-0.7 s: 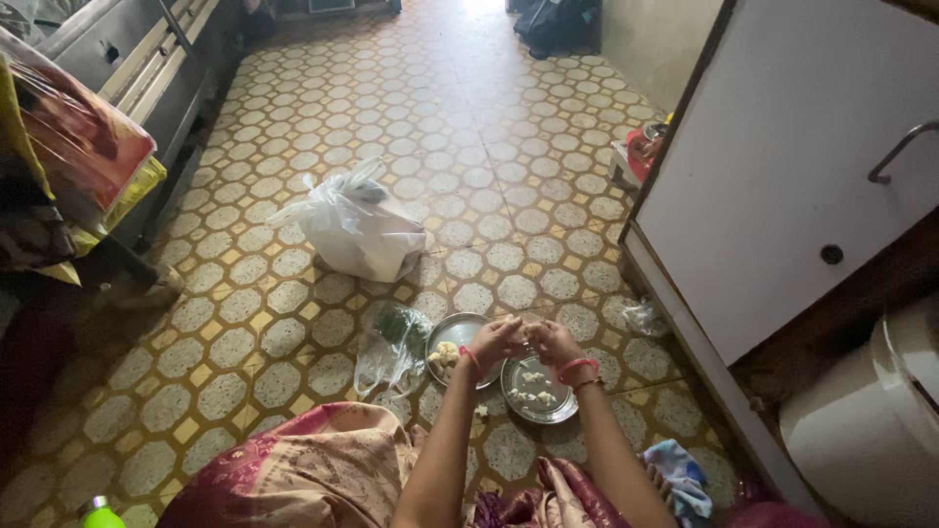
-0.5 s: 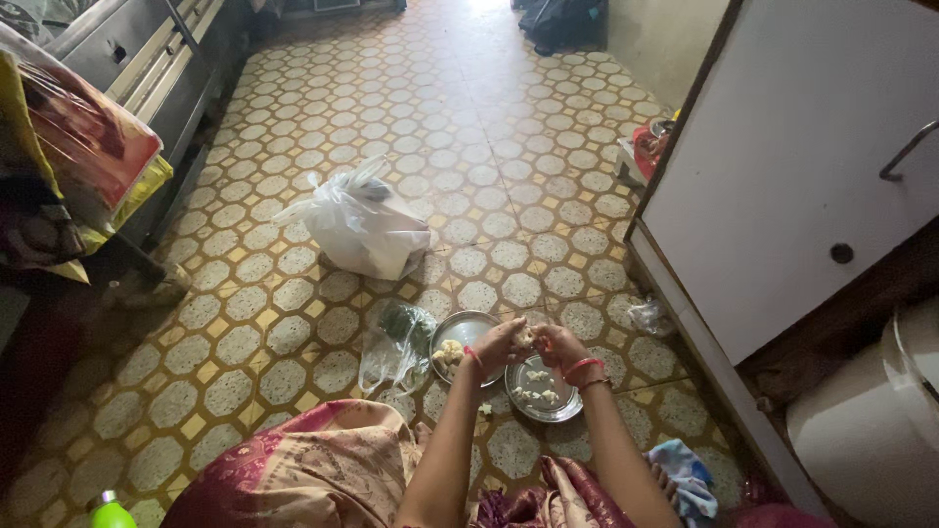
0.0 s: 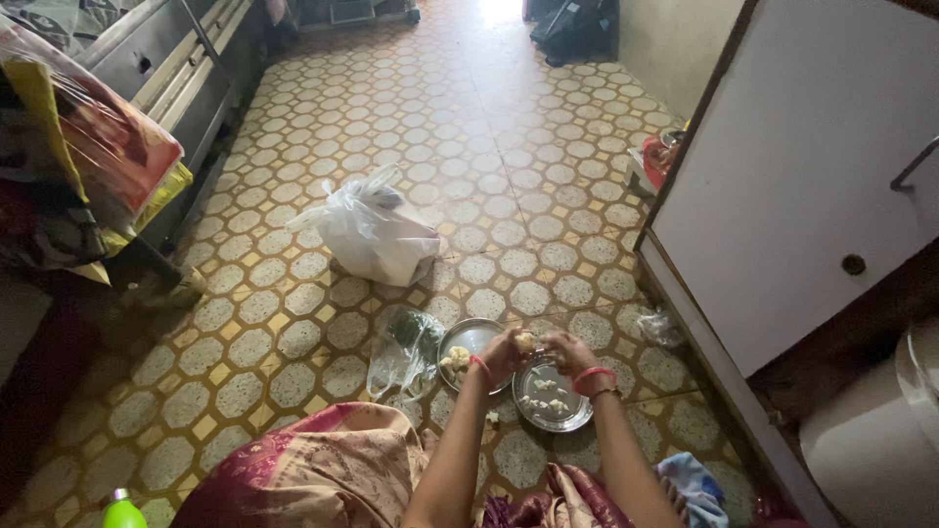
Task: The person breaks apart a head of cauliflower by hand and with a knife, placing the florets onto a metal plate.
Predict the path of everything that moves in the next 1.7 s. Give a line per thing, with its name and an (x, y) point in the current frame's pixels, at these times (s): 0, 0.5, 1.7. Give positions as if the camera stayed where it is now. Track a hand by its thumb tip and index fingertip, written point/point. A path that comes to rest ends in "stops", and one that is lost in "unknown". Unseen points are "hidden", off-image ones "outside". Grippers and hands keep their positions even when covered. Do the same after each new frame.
left hand: (519, 325)/(531, 342) (536, 333)/(540, 343) (527, 330)/(538, 338)
right hand: (551, 336)/(544, 337) (545, 343)/(549, 347) (527, 330)/(528, 331)

